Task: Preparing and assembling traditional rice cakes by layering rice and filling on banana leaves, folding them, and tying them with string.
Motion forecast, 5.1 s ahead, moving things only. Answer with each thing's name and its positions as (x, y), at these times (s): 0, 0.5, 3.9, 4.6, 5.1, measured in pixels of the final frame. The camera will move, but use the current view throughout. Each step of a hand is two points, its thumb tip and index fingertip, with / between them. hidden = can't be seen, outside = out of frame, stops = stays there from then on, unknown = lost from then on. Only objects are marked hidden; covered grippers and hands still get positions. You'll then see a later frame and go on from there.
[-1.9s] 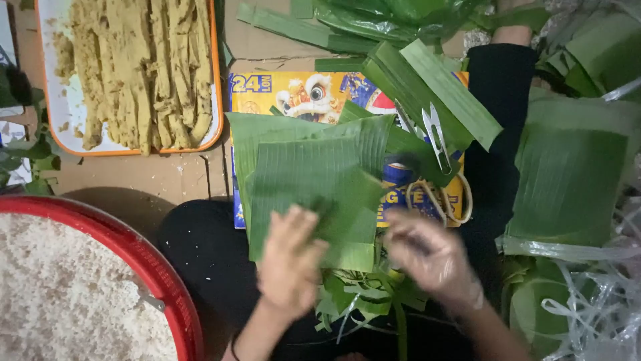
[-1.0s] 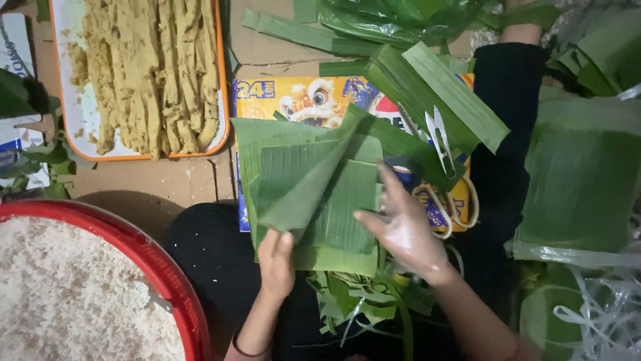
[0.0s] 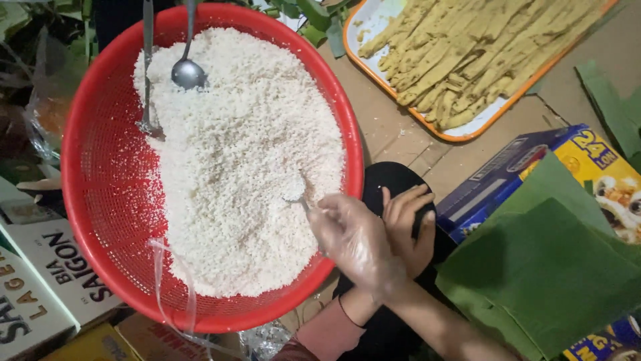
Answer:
small metal ladle: (303, 203) (319, 200) (352, 175) (351, 182) (351, 182)
left hand: (432, 212)/(435, 196) (431, 200)/(434, 188) (624, 277)/(629, 267) (501, 189)/(493, 189) (518, 189)/(516, 180)
right hand: (305, 219)/(313, 207) (310, 209)/(315, 193) (420, 219)/(411, 169) (455, 114)/(447, 111) (457, 119)/(448, 108)

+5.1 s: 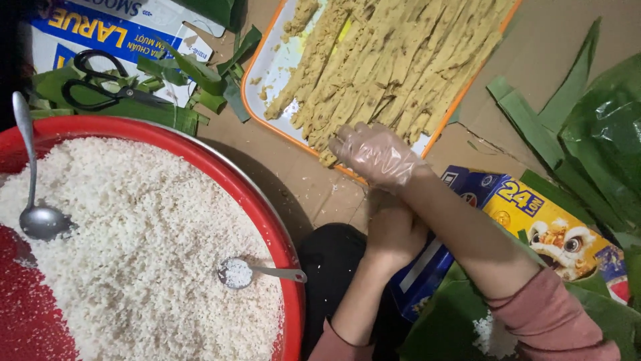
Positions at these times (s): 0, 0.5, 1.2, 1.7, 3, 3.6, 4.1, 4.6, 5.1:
piece of yellow bean filling: (335, 155) (333, 160) (406, 186) (511, 306) (495, 318) stops
second piece of yellow bean filling: hidden hidden hidden hidden (364, 147) (519, 286) (514, 279) stops
left hand: (423, 217)/(420, 204) (423, 220)/(421, 205) (413, 215)/(411, 210) (402, 209)/(401, 196) (401, 215)/(402, 205) (401, 215)/(401, 205) (390, 217)/(385, 203) (403, 218)/(399, 207) (400, 219)/(400, 206)
right hand: (353, 152)/(341, 144) (333, 162)/(336, 160) (414, 198)/(411, 176) (541, 329)/(494, 302) (369, 157)/(370, 144) (530, 290)/(533, 284) (584, 255)/(600, 245) (529, 255)/(545, 241) (528, 255)/(545, 240)

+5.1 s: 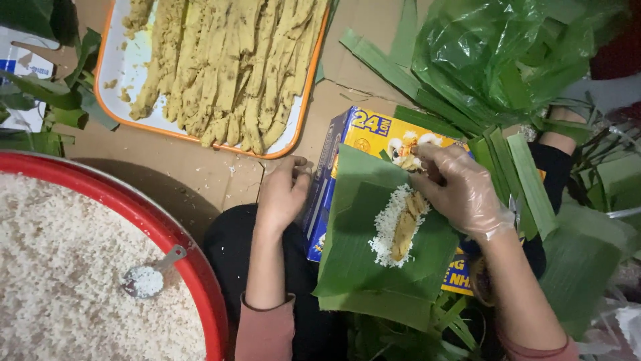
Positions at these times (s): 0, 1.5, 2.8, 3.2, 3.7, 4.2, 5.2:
small metal ladle: (156, 270) (152, 308) (419, 245) (422, 229) (333, 252) (131, 299) (131, 299)
left hand: (304, 177)/(305, 166) (293, 161)/(294, 157) (290, 164)/(291, 150) (286, 158)/(286, 151) (302, 163)/(299, 147) (230, 283)/(213, 264) (265, 276)/(264, 268)
right hand: (411, 176)/(417, 158) (162, 335)/(146, 341) (483, 284)/(481, 274) (459, 294)/(465, 292) (455, 296)/(403, 264) (351, 313)/(339, 293) (388, 328)/(384, 307)

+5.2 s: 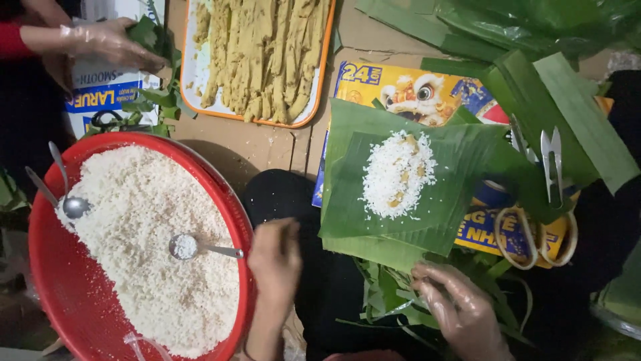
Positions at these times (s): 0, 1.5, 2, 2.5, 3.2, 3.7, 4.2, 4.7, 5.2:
layered banana leaf wrapper: (399, 180) (398, 179) (409, 182) (416, 184) (416, 186) (401, 182) (407, 186) (413, 187) (412, 188)
left hand: (293, 232)/(290, 223) (329, 169)/(330, 158) (320, 171)/(316, 167) (359, 193)/(337, 191) (389, 182)/(384, 172) (389, 188)/(381, 180) (398, 195)/(388, 192) (410, 197)/(400, 176) (420, 204)/(402, 177)
right hand: (424, 294)/(420, 272) (446, 200)/(452, 187) (463, 202)/(478, 218) (459, 199)/(467, 187) (440, 202)/(449, 201) (394, 236)/(392, 202) (404, 204)/(401, 180) (428, 211)/(433, 148) (424, 197)/(439, 158)

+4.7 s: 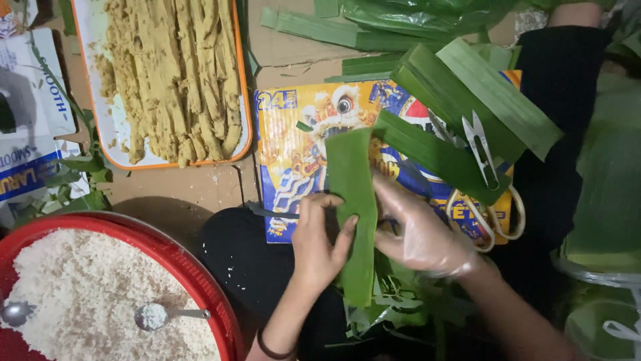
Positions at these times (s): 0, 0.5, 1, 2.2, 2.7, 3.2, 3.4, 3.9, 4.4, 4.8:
dark tying string: (270, 213) (270, 213) (270, 213) (367, 196) (371, 196) (354, 192) (356, 194) (356, 217) (349, 218) (345, 218)
left hand: (354, 221)/(340, 203) (368, 225)/(341, 204) (363, 220)/(337, 204) (368, 219)/(358, 214) (367, 227)/(361, 214) (370, 219)/(360, 212) (369, 220)/(360, 212) (334, 231)/(338, 238) (320, 231)/(322, 238) (306, 230)/(300, 231)
right hand: (375, 232)/(363, 170) (369, 218)/(373, 176) (418, 294)/(392, 271) (398, 231)/(387, 225) (376, 224)/(365, 227) (363, 210)/(361, 204) (372, 220)/(364, 217) (381, 214)/(374, 213) (380, 209)/(377, 206) (375, 209)/(372, 205)

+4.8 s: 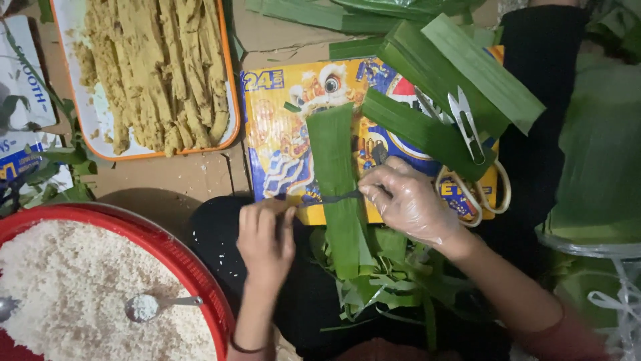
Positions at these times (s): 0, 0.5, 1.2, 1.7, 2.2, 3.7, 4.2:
layered banana leaf wrapper: (340, 191) (340, 191) (347, 192) (340, 191) (339, 191) (340, 178) (373, 278)
dark tying string: (335, 199) (346, 186) (355, 180) (330, 181) (334, 193) hidden hidden
left hand: (297, 212)/(290, 213) (338, 198)/(342, 197) (341, 196)/(341, 197) (336, 203)/(328, 206) (350, 211)/(343, 210) (346, 205)/(340, 154) (386, 256)/(371, 203)
right hand: (366, 191)/(362, 186) (367, 188)/(365, 186) (361, 194)/(362, 197) (347, 198)/(347, 196) (354, 205)/(347, 208) (324, 212)/(327, 171) (373, 279)/(360, 251)

